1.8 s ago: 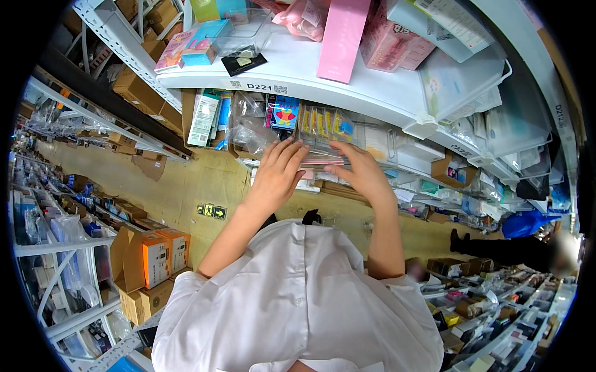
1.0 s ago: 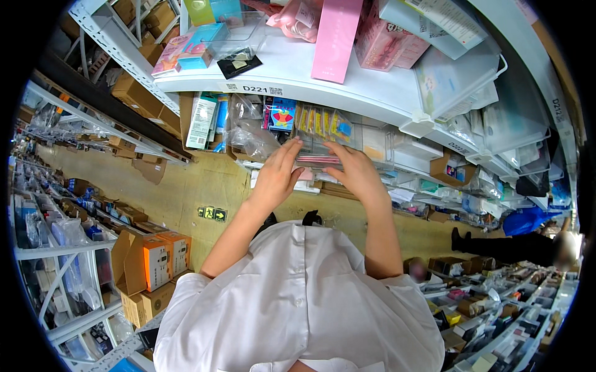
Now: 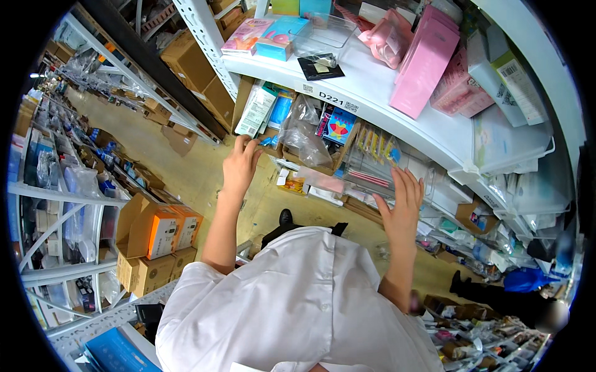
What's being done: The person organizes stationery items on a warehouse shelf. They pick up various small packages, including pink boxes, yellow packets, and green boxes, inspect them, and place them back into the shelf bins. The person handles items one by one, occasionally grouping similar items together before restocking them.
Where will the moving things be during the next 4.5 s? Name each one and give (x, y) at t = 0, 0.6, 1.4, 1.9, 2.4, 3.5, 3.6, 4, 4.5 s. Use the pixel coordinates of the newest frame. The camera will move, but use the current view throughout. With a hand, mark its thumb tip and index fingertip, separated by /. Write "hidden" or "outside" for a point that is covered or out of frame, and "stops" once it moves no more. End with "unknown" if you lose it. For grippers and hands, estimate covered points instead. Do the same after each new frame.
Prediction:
yellow packet with blue item: hidden hidden hidden hidden (275, 99) (376, 170) (395, 173) (401, 158) (399, 156)
yellow packet with blue item: hidden hidden hidden hidden (262, 119) (324, 180) (330, 182) (336, 178) (330, 180)
left hand: (261, 152)/(257, 143) (256, 161)/(253, 153) (284, 95)/(272, 86) (277, 93)/(270, 87) (253, 127)/(249, 123) (318, 170)/(319, 149) (320, 170)/(323, 148) (317, 169)/(325, 155) (311, 173)/(316, 159)
right hand: (377, 196)/(393, 171) (362, 195)/(379, 169) (315, 216)/(312, 198) (286, 213)/(278, 196) (289, 191)/(287, 173) (387, 189)/(391, 173) (407, 188)/(410, 174) (414, 163)/(410, 153) (391, 164)/(405, 151)

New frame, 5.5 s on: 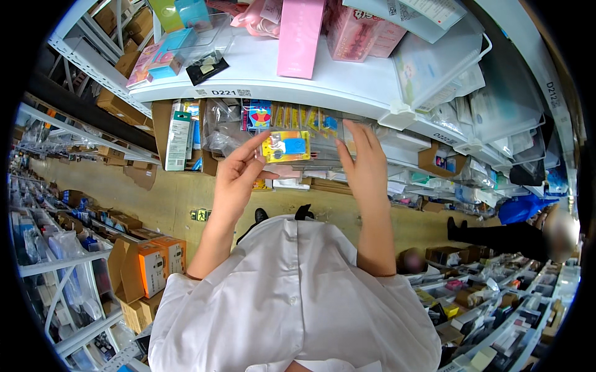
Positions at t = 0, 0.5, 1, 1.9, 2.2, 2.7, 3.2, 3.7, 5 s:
yellow packet with blue item: (286, 146) (322, 153) (354, 127) (339, 123) (339, 124) (329, 122) (329, 122) hidden hidden
yellow packet with blue item: hidden hidden hidden hidden hidden hidden (196, 104) (206, 156) (215, 157)
left hand: (263, 157)/(266, 132) (303, 168)/(307, 142) (264, 169)/(276, 153) (202, 163)/(207, 154) (187, 146)/(189, 139) (199, 113)/(203, 107) (191, 110)/(188, 99) (210, 158)/(205, 142) (197, 108)/(198, 99)
right hand: (338, 146)/(349, 123) (327, 174)/(326, 158) (351, 139)/(355, 138) (340, 134)/(342, 131) (345, 133)/(347, 129) (343, 149)/(344, 142) (316, 164)/(316, 156) (233, 175)/(233, 151) (225, 172)/(227, 153)

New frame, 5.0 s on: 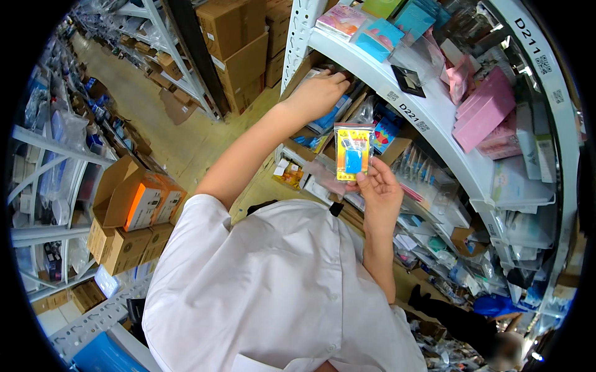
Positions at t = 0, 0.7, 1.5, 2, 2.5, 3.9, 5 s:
yellow packet with blue item: (353, 153) (354, 145) (438, 192) (432, 181) (428, 179) (456, 193) hidden
yellow packet with white label: hidden (330, 115) (380, 168) (374, 175) (378, 175) (443, 206) (438, 187)
yellow packet with blue item: hidden (307, 128) (352, 169) (347, 178) (352, 177) (424, 205) (393, 191)
left hand: (339, 93)/(344, 85) (317, 131)/(317, 119) (356, 174)/(362, 159) (350, 183)/(354, 170) (355, 182)/(359, 169) (407, 219)/(420, 213) (385, 203)/(383, 173)
right hand: (358, 173)/(365, 157) (360, 167)/(366, 150) (449, 204)/(443, 194) (429, 185)/(434, 179) (419, 185)/(429, 185) (414, 218)/(429, 202) (432, 190)/(435, 187)

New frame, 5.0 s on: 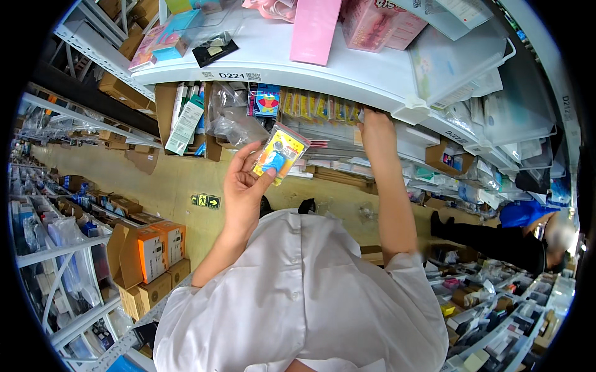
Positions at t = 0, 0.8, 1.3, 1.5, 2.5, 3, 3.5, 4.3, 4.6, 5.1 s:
yellow packet with blue item: (279, 154) (315, 152) (349, 156) (352, 158) (366, 115) stops
white and teal digital thermometer box: (184, 126) (184, 126) (184, 126) (184, 126) (184, 126) (184, 126) (187, 122) (185, 137) (236, 158) (282, 164)
left hand: (274, 171)/(260, 142) (296, 168)/(291, 135) (319, 181)/(328, 175) (322, 187)/(330, 180) (220, 168)/(224, 163) (202, 157)/(204, 152) (182, 145)/(168, 132) (172, 162)/(168, 161) (218, 177)/(211, 181) (250, 176)/(252, 170)
right hand: (363, 122)/(365, 116) (374, 147)/(378, 132) (344, 176)/(353, 149) (340, 174)/(350, 150) (365, 123)/(370, 121) (366, 122)/(368, 123) (368, 125)/(376, 116) (327, 156)/(326, 147) (289, 166)/(287, 140) (313, 167)/(318, 141)

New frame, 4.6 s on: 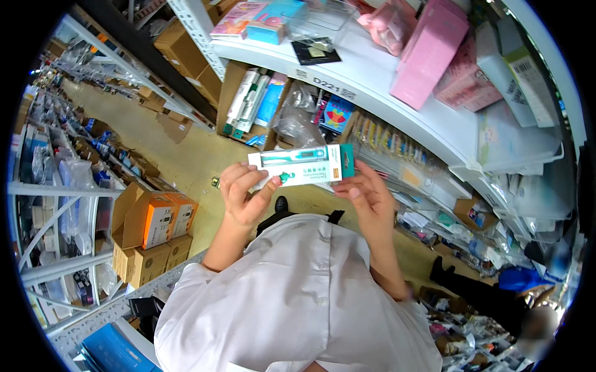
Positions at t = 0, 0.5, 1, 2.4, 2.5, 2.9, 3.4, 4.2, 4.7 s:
white and teal digital thermometer box: (302, 166) (344, 183) (432, 183) (400, 170) (402, 168) (392, 163) (394, 158) (399, 161) (399, 161)
bunch of white and teal boxes: (242, 99) (242, 99) (242, 99) (242, 99) (242, 99) (242, 99) (242, 99) (246, 86) (251, 79)
left hand: (278, 178)/(273, 181) (307, 186)/(317, 182) (345, 181)/(353, 159) (351, 172)/(357, 165) (350, 173)/(358, 165) (352, 172)/(362, 158) (349, 175)/(359, 157) (254, 110)/(244, 89) (252, 103)/(243, 82)
right hand: (350, 188)/(353, 162) (370, 195)/(380, 172) (439, 198)/(456, 187) (417, 187)/(418, 176) (416, 185)/(417, 174) (414, 176)/(417, 165) (413, 172)/(419, 164) (423, 183)/(431, 174) (394, 198)/(399, 190)

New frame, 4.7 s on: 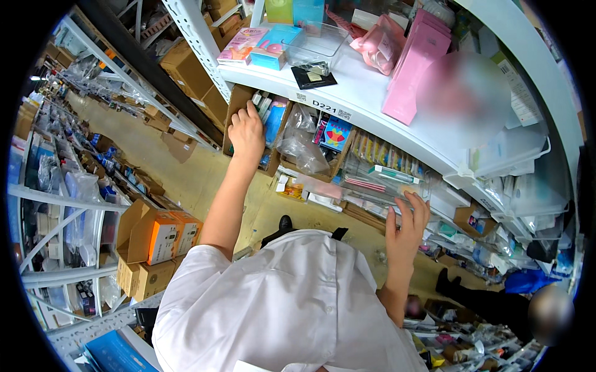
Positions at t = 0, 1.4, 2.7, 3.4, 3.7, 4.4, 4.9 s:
white thermometer box with green window: (251, 107) (357, 206) (361, 207) (368, 228) (389, 220) (410, 189) (397, 182)
bunch of white and teal boxes: (256, 101) (315, 193) (334, 183) (343, 199) (343, 196) (326, 189) (328, 191)
left hand: (257, 125)/(248, 104) (304, 210)/(316, 193) (319, 193)/(331, 174) (323, 212)/(340, 191) (324, 206)/(346, 182) (310, 195)/(325, 179) (314, 197)/(329, 181)
right hand: (392, 210)/(397, 203) (372, 211)/(389, 183) (353, 241)/(360, 223) (375, 220)/(392, 191) (402, 214)/(415, 188) (422, 198)/(434, 186) (413, 194)/(420, 185)

